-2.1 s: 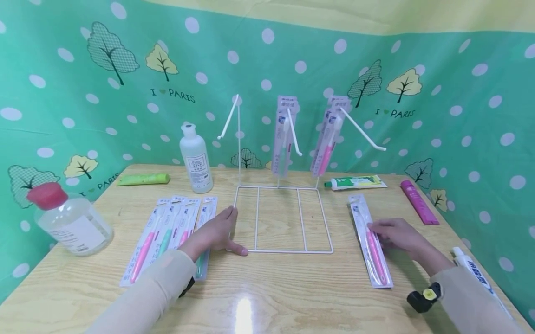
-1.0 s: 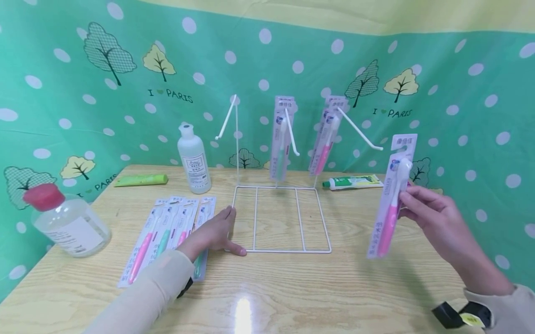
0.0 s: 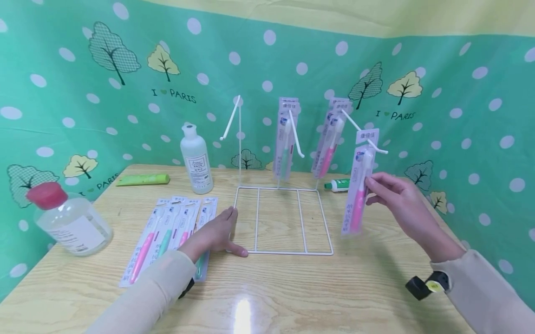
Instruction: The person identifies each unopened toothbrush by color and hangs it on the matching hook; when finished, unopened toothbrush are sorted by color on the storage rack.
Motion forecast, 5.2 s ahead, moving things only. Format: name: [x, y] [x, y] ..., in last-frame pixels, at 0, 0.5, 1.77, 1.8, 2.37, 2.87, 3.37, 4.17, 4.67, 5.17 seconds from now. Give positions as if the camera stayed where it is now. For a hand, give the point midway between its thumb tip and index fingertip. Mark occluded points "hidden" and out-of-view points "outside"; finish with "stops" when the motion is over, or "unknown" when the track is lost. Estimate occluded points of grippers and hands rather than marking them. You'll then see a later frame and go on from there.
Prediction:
packaged pink toothbrush: [359, 182] [343, 163] [335, 145] stops
right hand: [363, 183] [346, 162] [338, 151] [338, 152] [344, 177] [334, 216] [323, 236] [319, 235] stops

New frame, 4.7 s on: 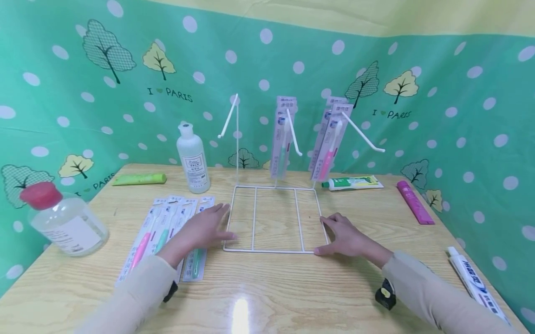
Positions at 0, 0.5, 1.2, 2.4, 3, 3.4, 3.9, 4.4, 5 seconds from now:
packaged pink toothbrush: [143, 241] [143, 241] [142, 244] [150, 226] [235, 210] [297, 208] [357, 201] [359, 194] [342, 167]
left hand: [228, 221] [170, 208] [139, 228] [148, 213] [231, 207] [292, 210] [347, 205] [353, 191] [336, 164]

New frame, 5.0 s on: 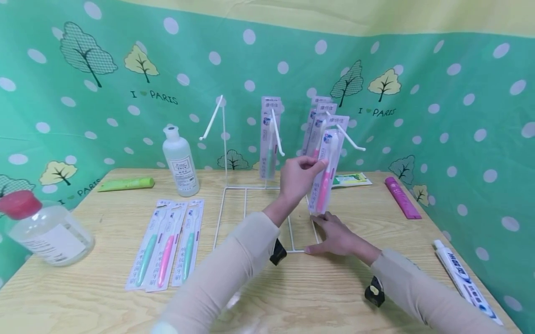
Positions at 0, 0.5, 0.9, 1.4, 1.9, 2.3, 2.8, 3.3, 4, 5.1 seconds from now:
packaged pink toothbrush: [328, 166] [321, 152] [321, 148] stops
packaged green toothbrush: [150, 245] [150, 245] [150, 245] [150, 245] [150, 245] [150, 245] [149, 245] [143, 241] [166, 213] [274, 199]
left hand: [322, 162] [318, 150] [313, 155] [294, 184] [225, 202] [157, 215] [143, 233] [141, 229] [164, 198] [266, 205]

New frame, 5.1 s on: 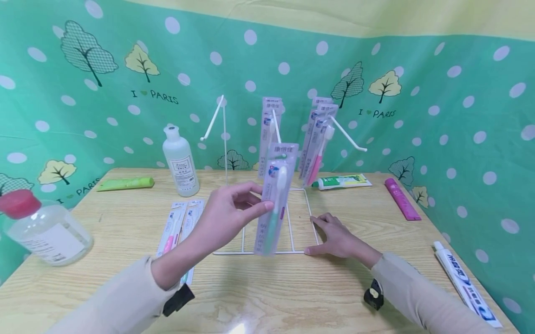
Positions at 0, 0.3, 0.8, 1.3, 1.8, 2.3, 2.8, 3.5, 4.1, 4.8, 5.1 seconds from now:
packaged green toothbrush: [276, 199] [277, 198] [273, 169] [271, 153] [270, 149] stops
packaged pink toothbrush: [171, 238] [171, 238] [171, 238] [171, 238] [171, 238] [171, 238] [171, 238] [171, 238] [154, 248] [153, 246] [148, 249]
left hand: [267, 205] [270, 197] [267, 169] [265, 152] [264, 148] [248, 161] [202, 188] [157, 224] [161, 237] [158, 242] [156, 247]

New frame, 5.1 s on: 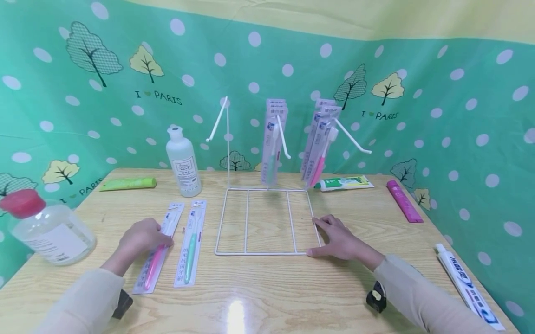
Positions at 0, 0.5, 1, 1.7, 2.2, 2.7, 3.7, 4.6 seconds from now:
packaged pink toothbrush: [159, 249] [158, 244] [154, 241] [235, 229] [316, 219] [353, 198] [331, 167] [326, 152]
left hand: [159, 247] [156, 241] [154, 231] [235, 229] [313, 229] [350, 209] [329, 166] [316, 163]

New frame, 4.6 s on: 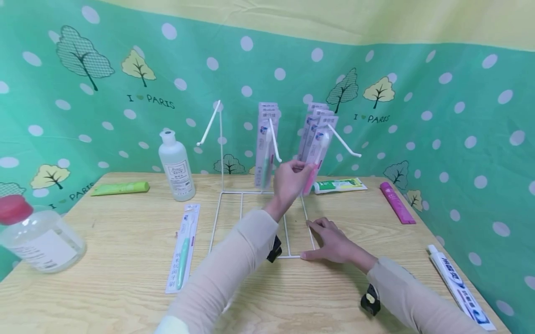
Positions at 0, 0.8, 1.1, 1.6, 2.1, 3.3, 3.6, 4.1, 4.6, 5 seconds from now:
packaged green toothbrush: [183, 249] [183, 249] [183, 249] [183, 249] [181, 247] [176, 235] [193, 232] [246, 229] [271, 206] [271, 202]
left hand: [309, 166] [253, 198] [207, 209] [178, 230] [179, 241] [181, 228] [199, 229] [242, 236] [264, 218] [266, 208]

